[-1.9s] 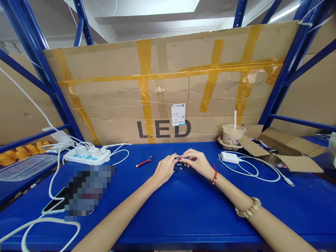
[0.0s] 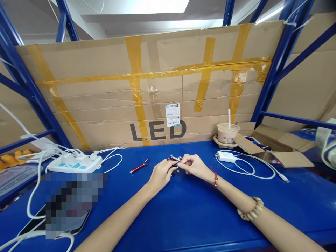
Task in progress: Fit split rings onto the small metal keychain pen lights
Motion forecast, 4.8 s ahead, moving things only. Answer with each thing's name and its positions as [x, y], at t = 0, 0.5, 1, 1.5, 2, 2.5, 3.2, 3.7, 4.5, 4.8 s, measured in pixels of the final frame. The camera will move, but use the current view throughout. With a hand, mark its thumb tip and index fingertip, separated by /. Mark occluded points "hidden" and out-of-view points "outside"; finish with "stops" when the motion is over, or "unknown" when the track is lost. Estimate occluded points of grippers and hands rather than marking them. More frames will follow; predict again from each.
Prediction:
right hand: [177, 164]/[182, 167] [175, 164]/[181, 167] [176, 163]/[179, 165] [180, 164]/[176, 160] [177, 165]/[175, 162] [178, 166]/[175, 162] [181, 167]/[180, 168] [180, 166]/[181, 167] [182, 167]/[182, 168] [182, 167]/[183, 169]

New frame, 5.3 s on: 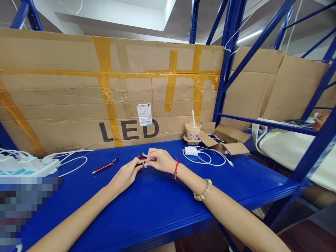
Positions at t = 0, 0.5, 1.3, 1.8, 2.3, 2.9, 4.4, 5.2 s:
left hand: [142, 165]/[142, 167] [141, 164]/[144, 162] [140, 167]/[147, 160] [140, 162]/[144, 159] [140, 162]/[145, 159] [142, 165]/[147, 166] [142, 168]/[146, 165] [141, 169]/[145, 168]
right hand: [144, 164]/[147, 165] [143, 162]/[147, 163] [141, 165]/[146, 168] [139, 162]/[145, 164] [143, 160]/[142, 158] [145, 162]/[146, 165] [142, 163]/[148, 169] [142, 168]/[146, 169]

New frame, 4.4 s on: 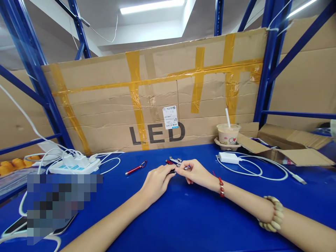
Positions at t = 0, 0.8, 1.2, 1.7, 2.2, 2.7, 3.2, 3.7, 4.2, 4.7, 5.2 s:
left hand: [174, 173]/[178, 170] [173, 174]/[176, 174] [174, 176]/[175, 176] [173, 175]/[177, 170] [171, 170]/[173, 168] [172, 174]/[174, 173] [173, 177]/[175, 177] [173, 176]/[175, 174] stops
right hand: [174, 168]/[181, 175] [175, 174]/[179, 175] [173, 175]/[182, 179] [173, 172]/[181, 177] [173, 169]/[173, 166] [175, 173]/[178, 174] [174, 177]/[181, 179] [173, 175]/[181, 177] [174, 172]/[180, 174] [174, 171]/[177, 171] [175, 170]/[174, 171]

